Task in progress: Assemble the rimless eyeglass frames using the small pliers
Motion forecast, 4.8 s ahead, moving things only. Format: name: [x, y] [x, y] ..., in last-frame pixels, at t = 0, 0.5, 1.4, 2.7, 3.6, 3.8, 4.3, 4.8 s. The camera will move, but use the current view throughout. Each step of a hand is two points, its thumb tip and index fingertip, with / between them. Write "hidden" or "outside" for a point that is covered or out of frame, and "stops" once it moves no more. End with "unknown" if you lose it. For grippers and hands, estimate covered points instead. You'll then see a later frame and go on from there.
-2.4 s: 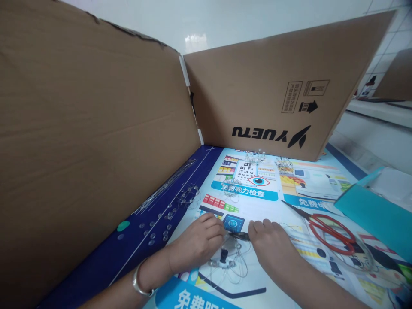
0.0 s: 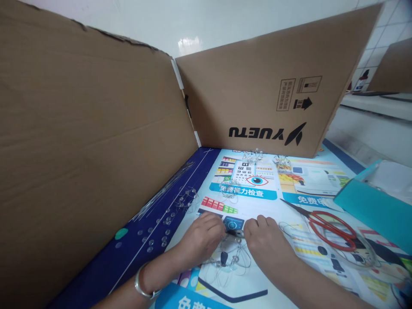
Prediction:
left hand: [223, 233]/[225, 239] [221, 232]/[225, 236] [224, 226]/[223, 232] stops

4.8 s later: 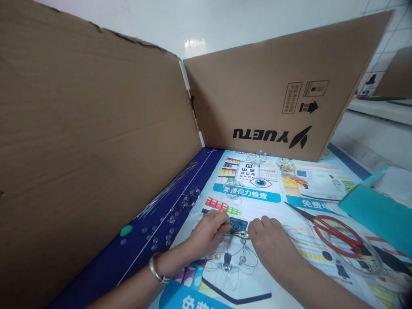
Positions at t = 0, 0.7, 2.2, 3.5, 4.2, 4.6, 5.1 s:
left hand: [228, 224]/[226, 230] [228, 224]/[226, 231] [228, 228]/[225, 235] [227, 231]/[226, 236] stops
right hand: [260, 235]/[253, 231] [261, 235]/[254, 234] [261, 236]/[254, 235] [260, 235]/[254, 235] [268, 240]/[259, 238] [266, 239]/[257, 238] [258, 238]/[253, 237]

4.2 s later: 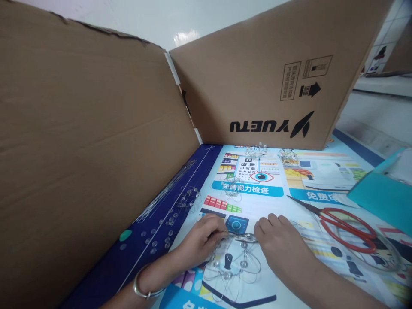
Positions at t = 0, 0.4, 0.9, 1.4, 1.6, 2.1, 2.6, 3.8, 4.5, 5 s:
left hand: [224, 232]/[226, 237] [225, 234]/[226, 238] [226, 231]/[225, 236] [227, 228]/[226, 233] [227, 227]/[226, 232] [229, 228]/[231, 231] [231, 232]/[231, 235] [227, 220]/[226, 230] [225, 228]/[226, 232] [227, 232]/[228, 235]
right hand: [271, 237]/[261, 236] [268, 237]/[260, 236] [260, 236]/[255, 235] [259, 237]/[254, 235] [259, 235]/[254, 232] [259, 237]/[255, 234] [260, 235]/[256, 233] [260, 236]/[253, 231] [263, 239]/[253, 231] [264, 240]/[254, 234]

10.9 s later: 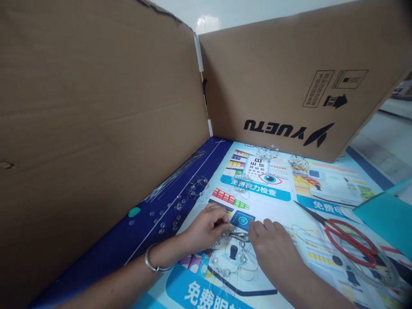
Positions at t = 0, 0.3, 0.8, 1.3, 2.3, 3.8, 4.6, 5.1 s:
small metal pliers: [245, 237] [245, 237] [244, 235] [257, 229] [258, 230] [248, 254] [250, 249] [247, 254]
left hand: [229, 223]/[226, 227] [229, 224]/[225, 229] [228, 225]/[226, 230] [228, 228]/[230, 231] [234, 244]/[236, 246] [232, 226]/[230, 226] stops
right hand: [262, 237]/[253, 231] [262, 237]/[253, 232] [261, 237]/[253, 231] [274, 231]/[263, 222] [273, 230]/[262, 223] [259, 246]/[249, 242] [266, 244]/[253, 235] [261, 248]/[249, 240]

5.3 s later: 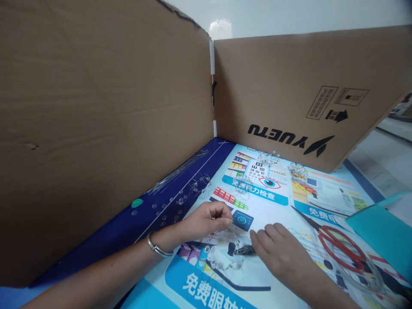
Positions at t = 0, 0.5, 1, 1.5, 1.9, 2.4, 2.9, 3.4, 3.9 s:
small metal pliers: [247, 250] [256, 239] [273, 227] [258, 246] [256, 246] [255, 246] [256, 246] [248, 254] [229, 269]
looped wire frame with clear beads: [226, 254] [228, 254] [229, 253] [231, 258] [231, 260] [231, 260] [227, 258] [220, 255] [215, 259]
left hand: [232, 222]/[229, 224] [233, 226]/[229, 228] [231, 225]/[230, 229] [232, 230]/[233, 234] [236, 232]/[235, 236] [240, 240]/[237, 245] [234, 241]/[233, 249] [233, 228]/[229, 231] [233, 229]/[231, 231]
right hand: [262, 245]/[251, 237] [272, 236]/[259, 228] [289, 233]/[279, 229] [275, 251]/[267, 253] [273, 248]/[266, 252] [271, 247]/[266, 251] [273, 249]/[269, 252] [265, 257]/[258, 256] [244, 268]/[228, 247]

